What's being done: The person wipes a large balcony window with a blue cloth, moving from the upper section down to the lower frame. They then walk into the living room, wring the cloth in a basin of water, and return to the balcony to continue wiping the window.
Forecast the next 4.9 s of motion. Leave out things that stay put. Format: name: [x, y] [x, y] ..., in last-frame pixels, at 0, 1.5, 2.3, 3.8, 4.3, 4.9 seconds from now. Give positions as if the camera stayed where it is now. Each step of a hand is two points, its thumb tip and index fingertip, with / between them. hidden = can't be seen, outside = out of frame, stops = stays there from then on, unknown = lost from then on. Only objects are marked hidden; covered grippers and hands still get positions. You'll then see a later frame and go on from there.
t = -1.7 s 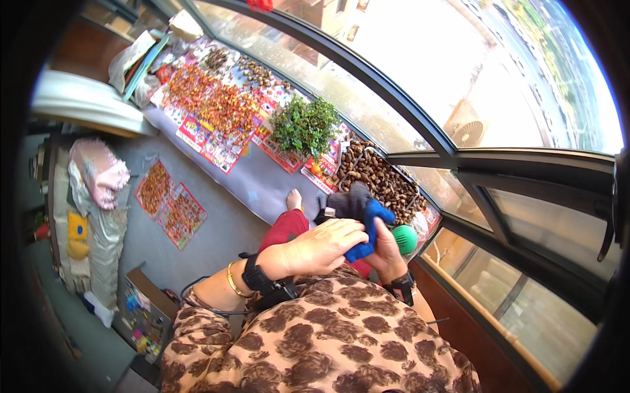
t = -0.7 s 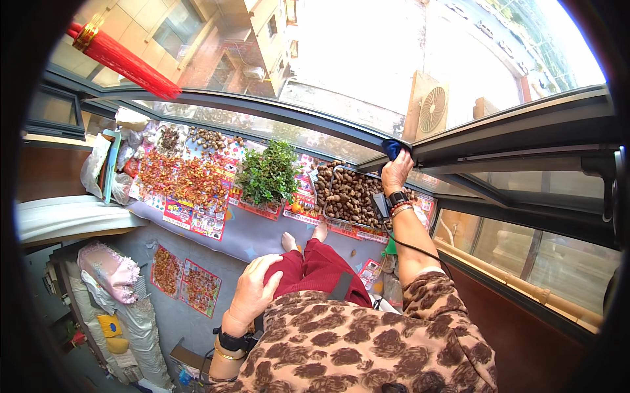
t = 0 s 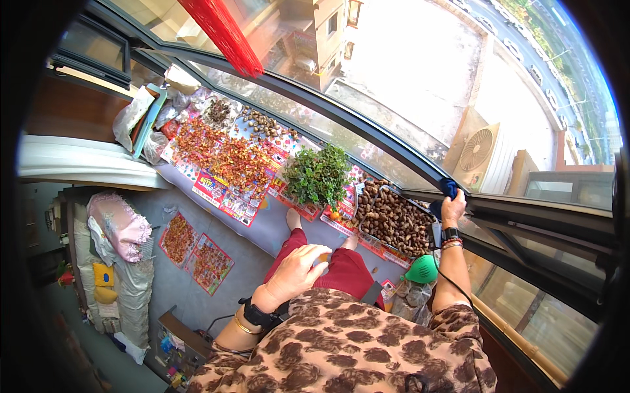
blue and grey cleaning cloth: [448, 191] [246, 79] [393, 153] [426, 243] [385, 262] [437, 344]
left hand: [326, 264]/[329, 251] [231, 218]/[233, 209] [291, 226]/[293, 215] [332, 248]/[341, 235] [390, 263]/[405, 244] [429, 339]/[487, 319]
right hand: [450, 197]/[457, 189] [259, 84]/[252, 73] [402, 167]/[400, 151] [455, 240]/[446, 226] [397, 269]/[393, 264] [413, 353]/[494, 269]

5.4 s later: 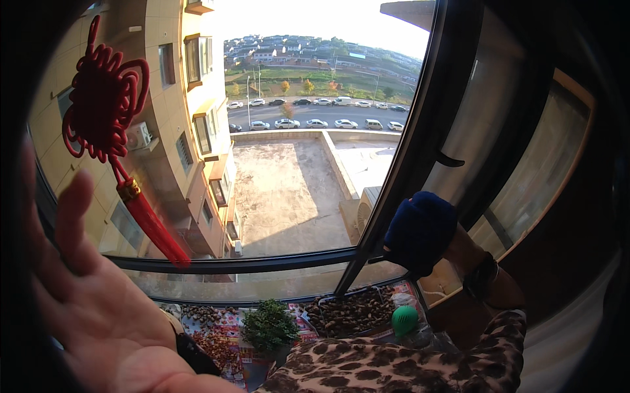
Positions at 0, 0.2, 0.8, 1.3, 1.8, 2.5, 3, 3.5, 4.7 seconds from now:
blue and grey cleaning cloth: [420, 232] [459, 202] [492, 161] [466, 123] [384, 51] [405, 37] outside outside outside
right hand: [437, 213]/[412, 199] [475, 185]/[451, 173] [513, 149]/[497, 140] [485, 111]/[473, 101] [370, 67]/[393, 37] [409, 44]/[413, 29] outside outside outside

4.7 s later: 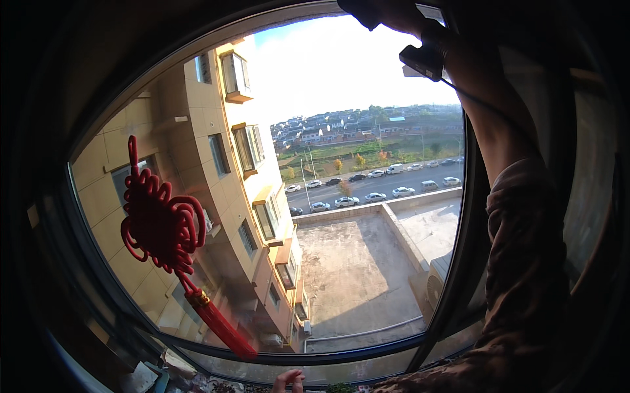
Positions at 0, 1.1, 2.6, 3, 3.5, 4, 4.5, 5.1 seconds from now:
blue and grey cleaning cloth: [362, 12] [409, 164] [224, 147] [240, 169] [260, 195] [280, 218] [304, 214] [239, 266]
left hand: [297, 379]/[296, 372] [415, 196]/[424, 167] [208, 137]/[208, 125] [154, 137]/[163, 132] [187, 157]/[177, 148] [273, 236]/[260, 221] [297, 233]/[284, 212] [244, 283]/[220, 272]
right hand: [365, 15]/outside [399, 194]/[392, 176] [218, 147]/[203, 133] [164, 149]/[167, 143] [187, 167]/[185, 160] [273, 238]/[261, 224] [315, 224]/[294, 222] [246, 285]/[235, 281]

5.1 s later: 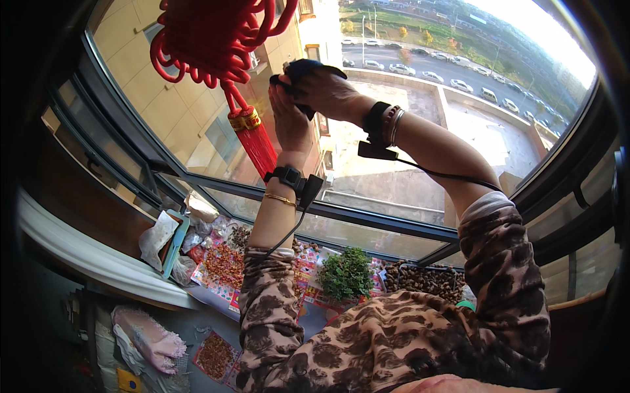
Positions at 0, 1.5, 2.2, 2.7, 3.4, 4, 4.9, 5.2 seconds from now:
blue and grey cleaning cloth: [305, 79] [504, 126] [337, 125] [315, 142] [459, 79] [522, 123] [346, 201] [360, 199]
left hand: [305, 101]/[279, 83] [491, 132]/[505, 119] [325, 143]/[310, 125] [335, 159]/[301, 150] [454, 104]/[445, 68] [513, 136]/[524, 117] [361, 216]/[333, 207] [374, 213]/[356, 203]
right hand: [307, 103]/[295, 97] [492, 136]/[495, 123] [331, 139]/[317, 124] [317, 159]/[307, 156] [462, 99]/[455, 88] [503, 136]/[520, 119] [354, 220]/[343, 217] [372, 217]/[362, 215]

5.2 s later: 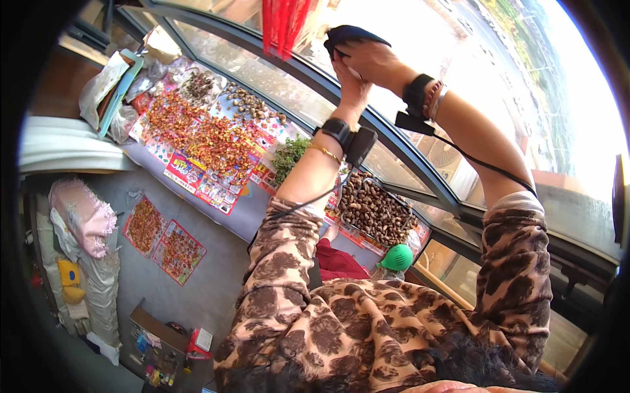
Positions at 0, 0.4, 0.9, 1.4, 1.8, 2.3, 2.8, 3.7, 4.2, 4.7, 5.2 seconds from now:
blue and grey cleaning cloth: [352, 37] [442, 44] [532, 147] [487, 105] [354, 22] [295, 13] [391, 67] [463, 161] [440, 131] [400, 147] [378, 151]
left hand: [366, 62]/[342, 47] [453, 80]/[421, 45] [519, 180]/[516, 141] [489, 135]/[470, 108] [369, 42]/[347, 28] [312, 26]/[295, 20] [405, 91]/[384, 71] [457, 167]/[458, 159] [364, 121]/[365, 111] unknown
right hand: [360, 67]/[345, 58] [447, 72]/[430, 59] [531, 161]/[524, 153] [484, 123]/[475, 115] [359, 40]/[345, 36] [302, 31]/[294, 28] [395, 83]/[382, 75] [467, 166]/[463, 159] [457, 135]/[438, 132] [423, 128]/[393, 135] [393, 124]/[364, 134]

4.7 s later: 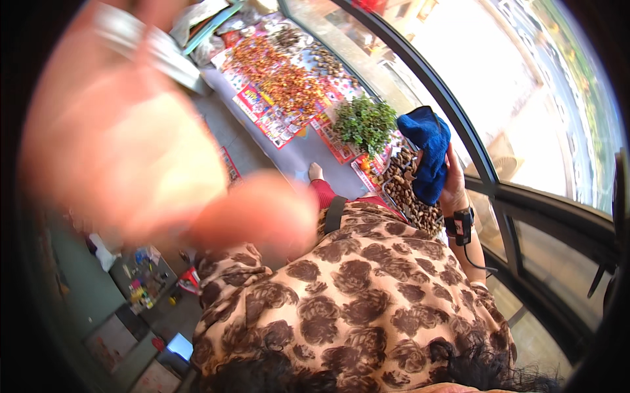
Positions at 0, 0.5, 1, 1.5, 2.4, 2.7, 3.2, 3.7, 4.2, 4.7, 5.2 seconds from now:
blue and grey cleaning cloth: [428, 149] [412, 146] [381, 128] [371, 90] [353, 35] outside outside outside outside outside outside
right hand: [450, 143]/[426, 139] [429, 132]/[406, 131] [403, 108]/[376, 108] [332, 9]/[314, 21] [368, 19]/[349, 25] outside/[338, 2] outside outside outside outside outside

